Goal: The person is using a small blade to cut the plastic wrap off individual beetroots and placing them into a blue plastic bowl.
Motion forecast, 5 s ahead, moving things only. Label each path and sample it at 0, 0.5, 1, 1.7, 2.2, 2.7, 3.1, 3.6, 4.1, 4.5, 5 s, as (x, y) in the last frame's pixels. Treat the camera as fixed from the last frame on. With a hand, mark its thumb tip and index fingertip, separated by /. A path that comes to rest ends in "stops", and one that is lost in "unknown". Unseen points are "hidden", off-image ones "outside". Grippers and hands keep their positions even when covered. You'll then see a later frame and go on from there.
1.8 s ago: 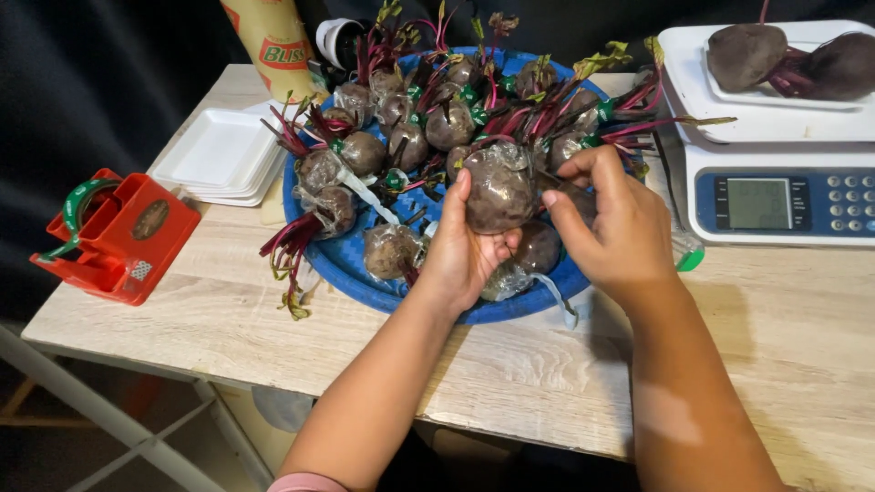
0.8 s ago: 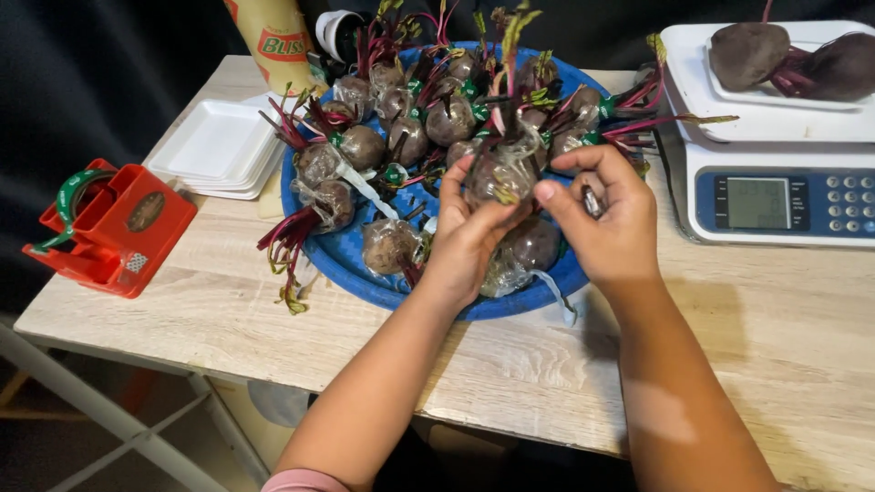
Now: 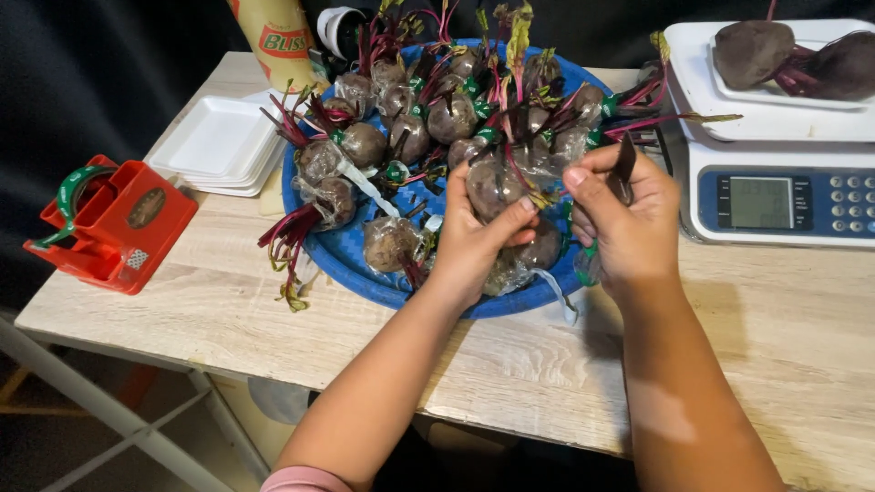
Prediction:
plastic-wrapped beetroot with leafy stems: (500, 187) (502, 184) (481, 173) (483, 174) (501, 183) (516, 189) (529, 190) (495, 178) (491, 172) (496, 197) (540, 215)
utility knife with green trim: (611, 202) (618, 202) (586, 212) (608, 231) (597, 200) (597, 200) (608, 192) (611, 189) (614, 182) (654, 176) (707, 213)
left hand: (531, 204)/(488, 163) (529, 206)/(485, 153) (508, 185)/(466, 145) (519, 199)/(459, 149) (502, 206)/(499, 167) (522, 199)/(537, 187) (528, 203)/(549, 195) (528, 205)/(471, 152) (471, 170)/(490, 169) (470, 170)/(526, 201) (541, 244)/(535, 179)
right hand: (570, 167)/(578, 166) (587, 160)/(594, 159) (546, 192)/(552, 190) (611, 156)/(618, 139) (560, 191)/(578, 162) (577, 182)/(570, 161) (594, 189)/(591, 173) (599, 185)/(597, 171) (599, 171)/(596, 169) (633, 160)/(627, 165) (677, 174)/(671, 169)

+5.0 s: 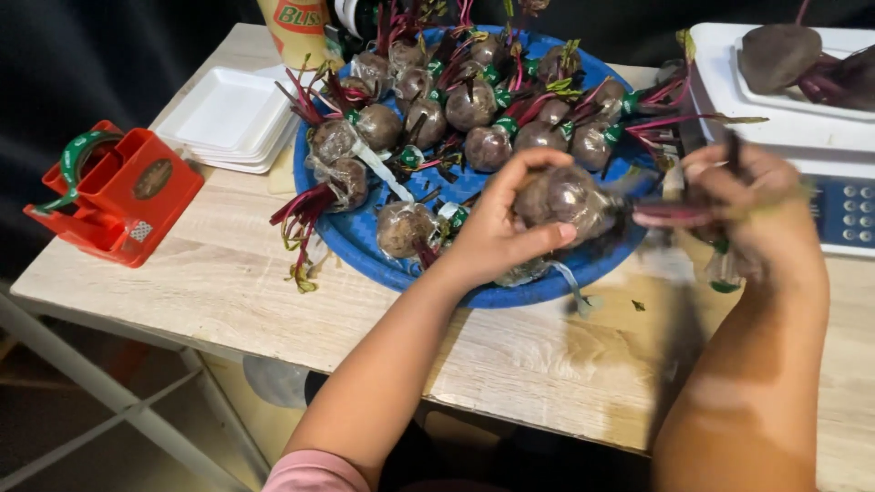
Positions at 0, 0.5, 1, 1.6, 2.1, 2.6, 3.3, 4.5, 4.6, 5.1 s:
plastic-wrapped beetroot with leafy stems: (569, 204) (558, 192) (559, 191) (516, 168) (520, 169) (512, 181) (474, 180) (506, 198) (505, 197) (539, 169)
utility knife with green trim: (729, 212) (749, 174) (645, 187) (629, 198) (663, 193) (636, 193) (650, 228) (625, 199) (618, 197) (653, 212)
left hand: (569, 232)/(565, 167) (556, 218)/(560, 165) (554, 216)/(560, 166) (549, 192)/(498, 141) (483, 148)/(523, 154) (465, 149)/(542, 181) (440, 152)/(519, 163) (481, 177)/(544, 201) (470, 177)/(538, 196) (490, 163)/(527, 165)
right hand: (700, 171)/(696, 166) (706, 145)/(709, 138) (611, 167)/(610, 160) (597, 175)/(588, 174) (626, 155)/(635, 146) (588, 165)/(597, 162) (609, 183)/(603, 192) (581, 197)/(581, 199) (579, 197)/(577, 199) (631, 170)/(650, 143)

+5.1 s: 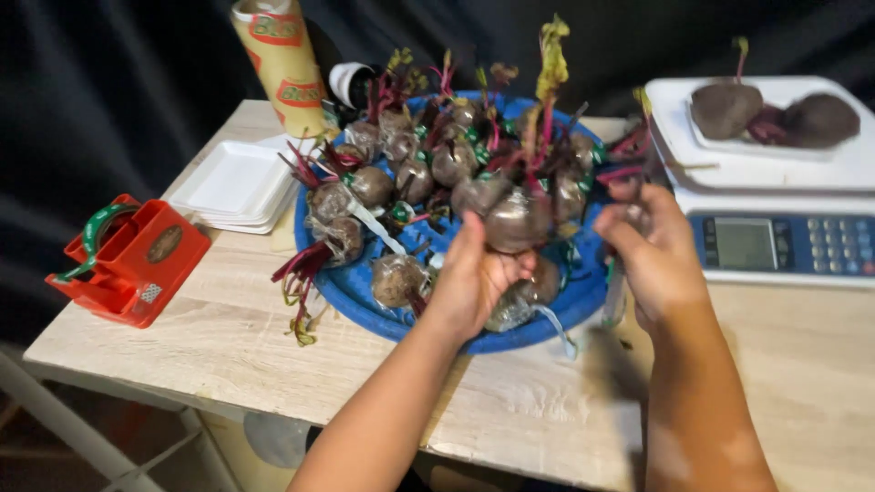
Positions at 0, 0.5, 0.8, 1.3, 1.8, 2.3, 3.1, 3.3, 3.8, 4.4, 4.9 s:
plastic-wrapped beetroot with leafy stems: (517, 219) (504, 216) (516, 228) (509, 224) (515, 226) (499, 219) (506, 222) (500, 217) (497, 217) (492, 219) (489, 216)
utility knife with green trim: (626, 253) (618, 253) (583, 247) (574, 252) (583, 249) (578, 249) (766, 343) (777, 336) (659, 223) (591, 200) (586, 209)
left hand: (471, 215)/(506, 215) (537, 249)/(482, 201) (529, 256)/(502, 218) (522, 253)/(488, 216) (515, 255)/(495, 226) (530, 248)/(477, 208) (469, 205)/(520, 206) (463, 207)/(507, 207) (476, 217)/(493, 207) (518, 233)/(471, 195) (519, 234)/(470, 189)
right hand: (602, 215)/(616, 191) (588, 217)/(588, 209) (562, 221)/(551, 199) (556, 238)/(546, 238) (557, 227)/(552, 211) (558, 233)/(549, 233) (760, 276)/(810, 262) (726, 306)/(787, 287) (626, 255)/(648, 196) (600, 221)/(580, 193) (581, 217)/(570, 201)

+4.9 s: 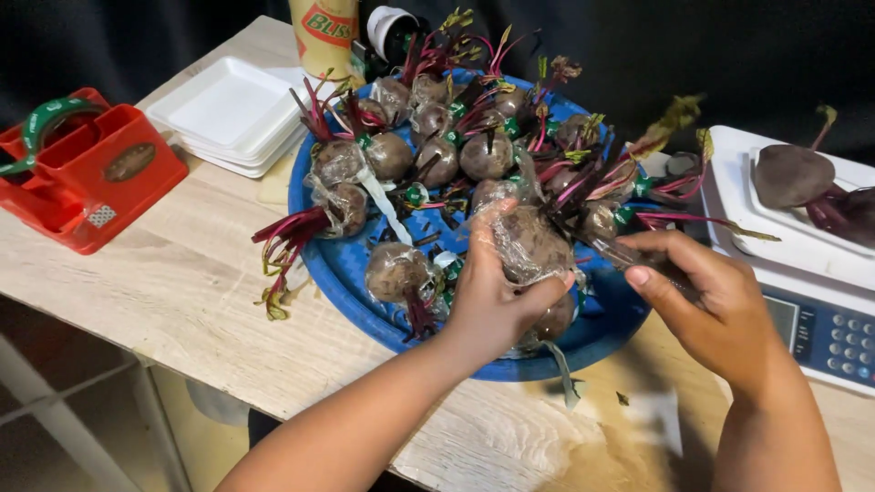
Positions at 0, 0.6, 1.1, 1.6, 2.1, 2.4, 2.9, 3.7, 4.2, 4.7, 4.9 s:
utility knife with green trim: (640, 264) (629, 264) (630, 261) (628, 259) (629, 261) (629, 263) (627, 264) (622, 264) (648, 235) (633, 263) (636, 262)
left hand: (564, 278)/(513, 204) (555, 267)/(500, 197) (547, 262)/(519, 206) (550, 260)/(512, 202) (550, 262)/(518, 207) (551, 266)/(515, 210) (551, 267)/(521, 209) (560, 286)/(531, 217) (552, 267)/(495, 196) (556, 266)/(520, 216) (549, 255)/(529, 227)
right hand: (633, 272)/(622, 247) (620, 275)/(616, 247) (619, 278)/(619, 247) (611, 269)/(614, 240) (612, 267)/(618, 237) (613, 275)/(616, 241) (607, 273)/(612, 244) (605, 272)/(609, 244) (656, 244)/(648, 231) (629, 269)/(615, 251) (630, 270)/(615, 253)

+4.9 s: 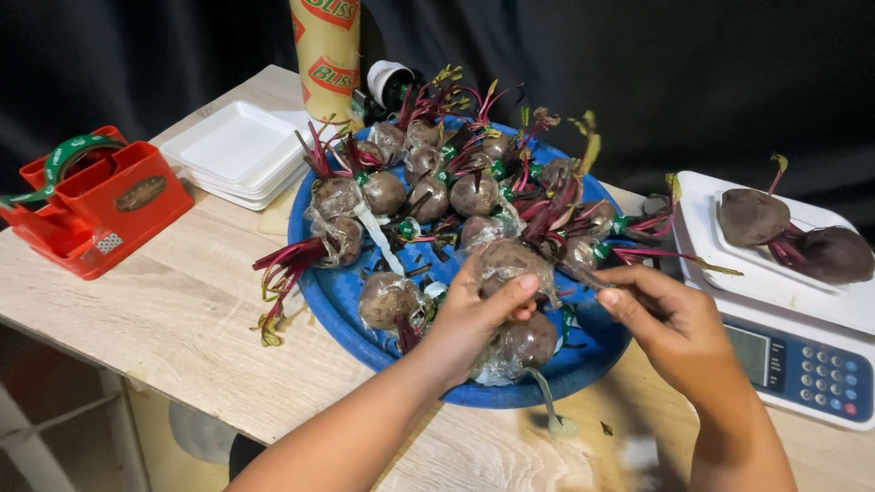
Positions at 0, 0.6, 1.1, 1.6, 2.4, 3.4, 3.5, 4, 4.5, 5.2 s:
plastic-wrapped beetroot with leafy stems: (513, 271) (507, 266) (495, 268) (493, 277) (468, 276) (484, 278) (480, 280) (484, 280) (471, 277) (471, 273)
utility knife with green trim: (612, 290) (610, 288) (584, 286) (590, 288) (585, 290) (574, 284) (576, 284) (572, 284) (559, 282) (571, 278)
left hand: (532, 281)/(514, 257) (497, 250)/(477, 263) (505, 269)/(502, 268) (493, 269)/(499, 252) (473, 293)/(466, 274) (493, 281)/(480, 255) (484, 280)/(481, 266) (480, 276)/(485, 275) (470, 277)/(457, 277) (472, 268)/(472, 290)
right hand: (606, 296)/(593, 281) (604, 296)/(594, 280) (584, 293)/(584, 273) (598, 300)/(590, 276) (593, 298)/(588, 272) (584, 295)/(579, 274) (586, 295)/(580, 274) (581, 295)/(575, 275) (567, 293)/(563, 261) (582, 286)/(573, 263)

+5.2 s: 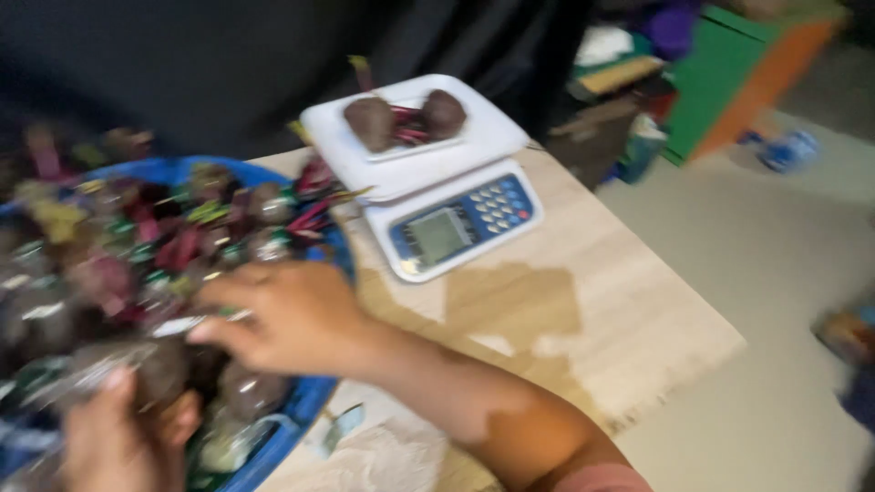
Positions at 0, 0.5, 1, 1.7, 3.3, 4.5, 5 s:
utility knife with green trim: (194, 321) (263, 271) (263, 277) (256, 273) (247, 274) (227, 315) (227, 311)
left hand: (124, 372)/(152, 388) (150, 361)/(117, 348) (157, 375)/(80, 345) (103, 383)/(132, 346) (163, 367)/(98, 336) unknown
right hand: (196, 329)/(199, 297) (257, 279)/(255, 271) (266, 271)/(276, 289) (267, 266)/(275, 277) (256, 266)/(250, 276) (240, 297)/(270, 319) (254, 294)/(256, 312)

